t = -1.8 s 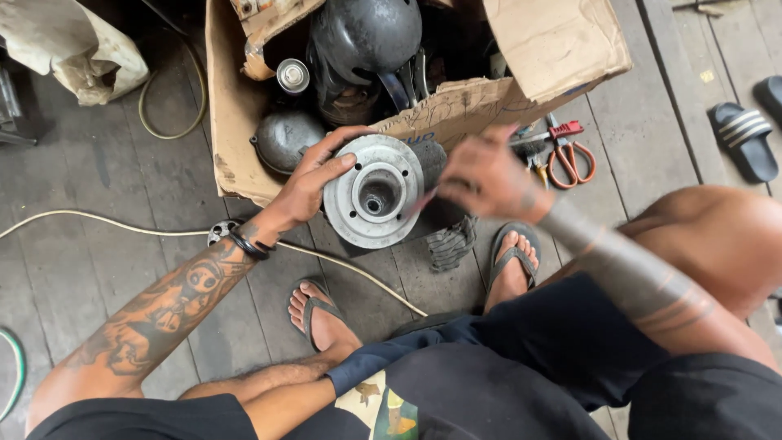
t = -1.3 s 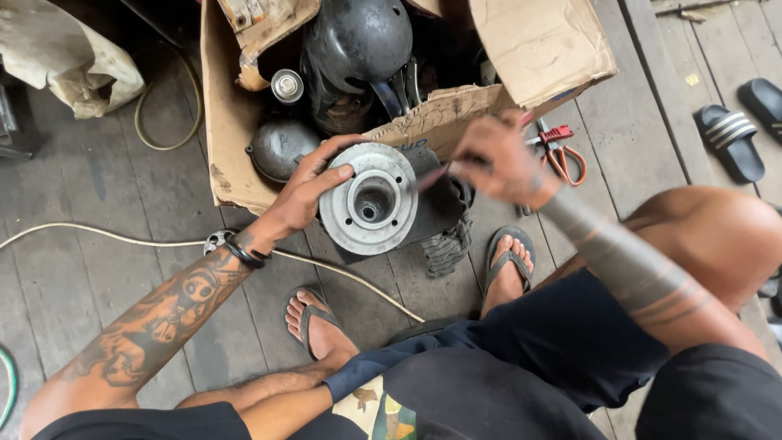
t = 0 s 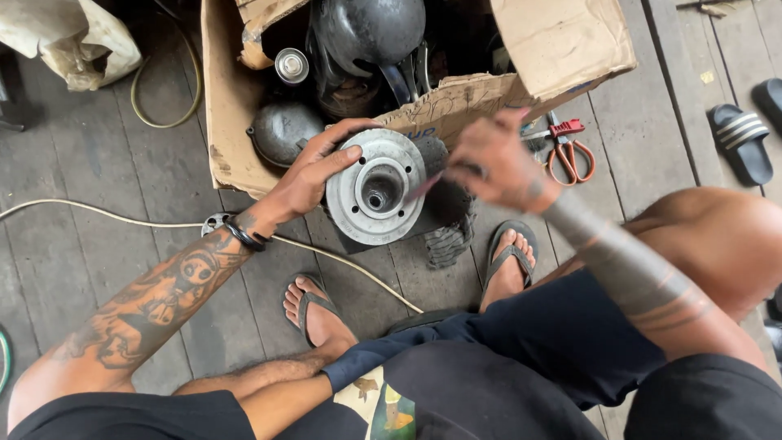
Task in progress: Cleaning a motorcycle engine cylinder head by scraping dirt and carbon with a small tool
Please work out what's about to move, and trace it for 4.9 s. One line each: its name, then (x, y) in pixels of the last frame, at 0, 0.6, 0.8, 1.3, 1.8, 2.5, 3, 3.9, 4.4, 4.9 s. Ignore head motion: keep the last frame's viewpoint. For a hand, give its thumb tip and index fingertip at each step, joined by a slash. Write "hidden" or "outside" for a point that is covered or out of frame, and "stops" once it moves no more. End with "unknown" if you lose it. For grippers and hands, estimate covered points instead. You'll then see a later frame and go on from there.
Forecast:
pink toothbrush: (464, 160) (451, 181) (480, 132) (443, 140) (422, 141) (406, 169) (435, 114) (400, 174) (433, 112) (404, 165)
left hand: (358, 153)/(380, 128) (357, 152)/(383, 128) (356, 152)/(383, 130) (343, 131)/(385, 127) (337, 129)/(388, 129) stops
right hand: (444, 178)/(453, 173) (436, 191)/(445, 186) (457, 151)/(462, 143) (429, 144)/(429, 138) (405, 142)/(406, 140) (392, 173)/(396, 165) (407, 139)/(412, 133) (387, 181)/(388, 172) (406, 135)/(411, 127) (389, 171)/(394, 165)

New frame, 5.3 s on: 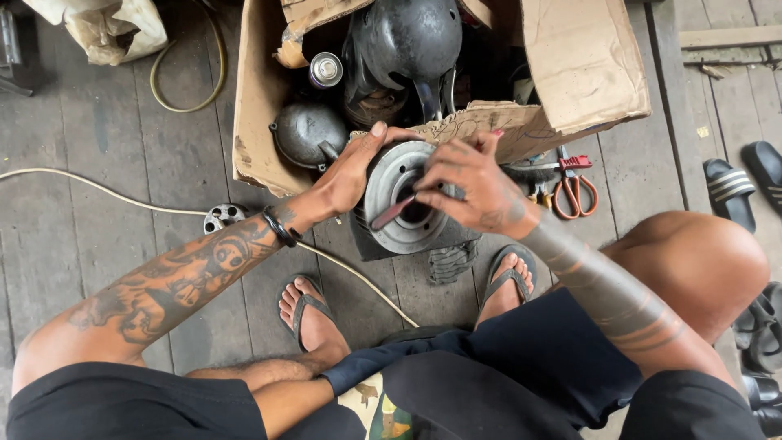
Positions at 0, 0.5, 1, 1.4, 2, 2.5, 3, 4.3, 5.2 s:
pink toothbrush: (436, 180) (471, 130) (443, 164) (501, 160) (490, 139) (467, 145) (499, 198) (492, 155) (495, 211)
left hand: (381, 127)/(426, 140) (382, 127)/(428, 138) (380, 133)/(422, 143) (395, 151)/(418, 138) (392, 145)/(420, 139) (390, 144)/(420, 142) (389, 147)/(414, 138) (399, 148)/(425, 143) (393, 139)/(420, 134)
right hand: (420, 188)/(428, 183) (445, 146)/(450, 139) (431, 166)/(431, 163) (483, 166)/(484, 159) (475, 145)/(475, 137) (451, 152)/(451, 146) (483, 207)/(484, 201) (474, 159)/(477, 151) (475, 217)/(480, 214)

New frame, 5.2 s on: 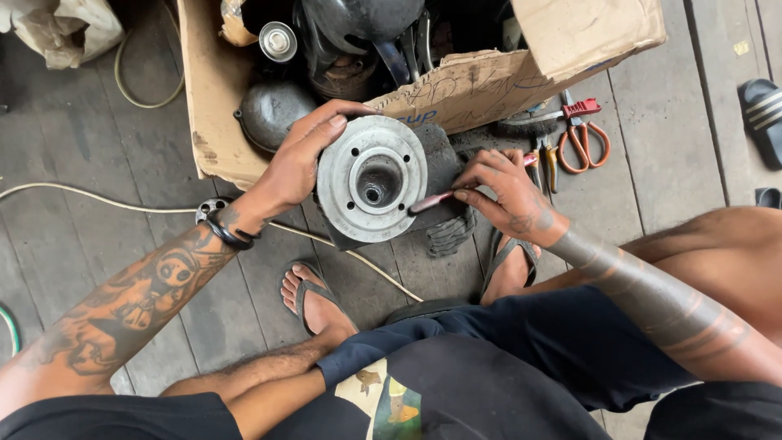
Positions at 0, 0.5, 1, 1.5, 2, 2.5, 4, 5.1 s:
round grey metal cylinder head: (373, 178) (372, 182) (371, 188) (384, 190) (379, 184) (366, 178) (376, 192) (368, 168)
pink toothbrush: (473, 183) (438, 205) (394, 195) (438, 133) (465, 144) (464, 167) (406, 178) (479, 134)
left hand: (342, 122)/(375, 112) (341, 126)/(374, 116) (349, 127)/(384, 120) (349, 121)/(394, 125) (359, 141)/(385, 121) (345, 134)/(374, 116) (341, 123)/(388, 126) (346, 119)/(374, 102)
right hand: (452, 193)/(457, 189) (421, 216)/(419, 207) (373, 198)/(374, 194) (422, 138)/(416, 130) (454, 137)/(449, 130) (453, 166)/(445, 155) (388, 186)/(389, 176) (454, 150)/(459, 134)

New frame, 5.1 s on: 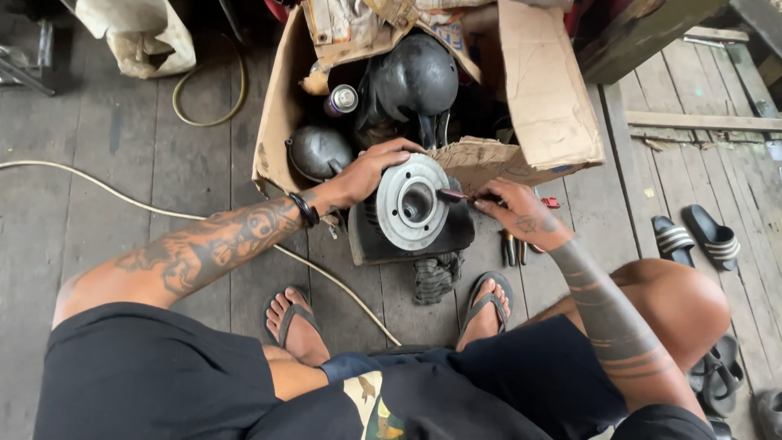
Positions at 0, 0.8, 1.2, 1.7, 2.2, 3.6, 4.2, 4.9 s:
pink toothbrush: (497, 199) (496, 196) (493, 200) (474, 206) (505, 184) (514, 193) (516, 183) (512, 184)
left hand: (407, 159)/(429, 154) (407, 156)/(429, 152) (404, 157)/(426, 154) (406, 161)/(426, 157) (402, 163)/(424, 159) (409, 160)/(432, 157) (426, 190)/(427, 160) (432, 185)/(436, 154)
right hand: (476, 207)/(480, 197) (476, 198)/(475, 193) (479, 201)/(474, 194) (457, 208)/(454, 200) (476, 194)/(479, 187) (485, 192)/(486, 187) stops

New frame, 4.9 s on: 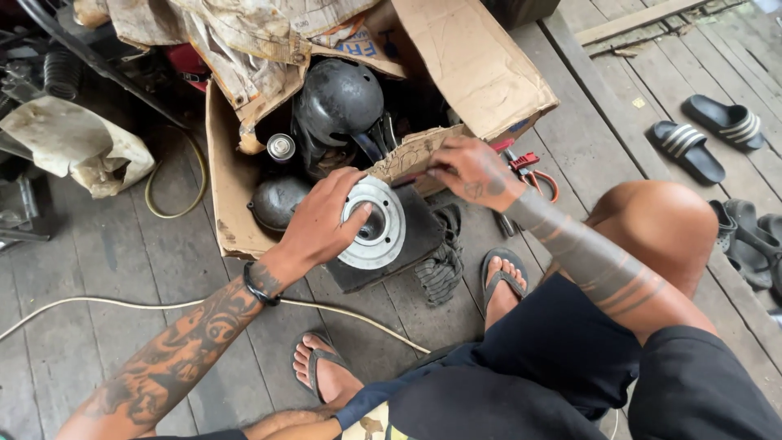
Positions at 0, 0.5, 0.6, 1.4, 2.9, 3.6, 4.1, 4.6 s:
pink toothbrush: (451, 164) (443, 176) (438, 180) (437, 181) (455, 155) (450, 166) (452, 167) (432, 199)
right hand: (424, 182)/(429, 178) (424, 186)/(425, 182) (422, 189)/(421, 186) (416, 195)/(418, 187) (429, 172)/(430, 169) (429, 184)/(427, 177) (431, 183)/(432, 174) (415, 208)/(413, 201)

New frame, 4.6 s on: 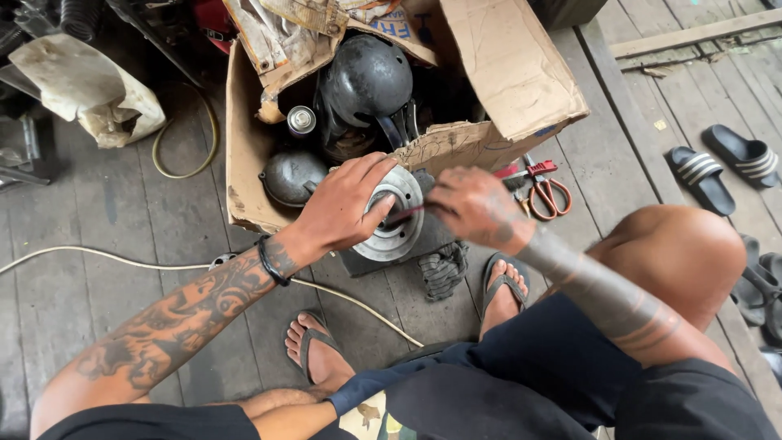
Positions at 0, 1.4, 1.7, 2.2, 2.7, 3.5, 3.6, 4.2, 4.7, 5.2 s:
pink toothbrush: (452, 194) (455, 190) (476, 163) (461, 187) (475, 141) (480, 128) (473, 143) (453, 136) (464, 137) (438, 177)
right hand: (433, 201)/(432, 193) (438, 198)/(439, 189) (457, 175)/(457, 165) (444, 195)/(443, 186) (453, 157)/(444, 141) (456, 155)/(445, 139) (449, 166)/(440, 150) (435, 164)/(426, 145) (441, 165)/(435, 148) (426, 196)/(413, 183)

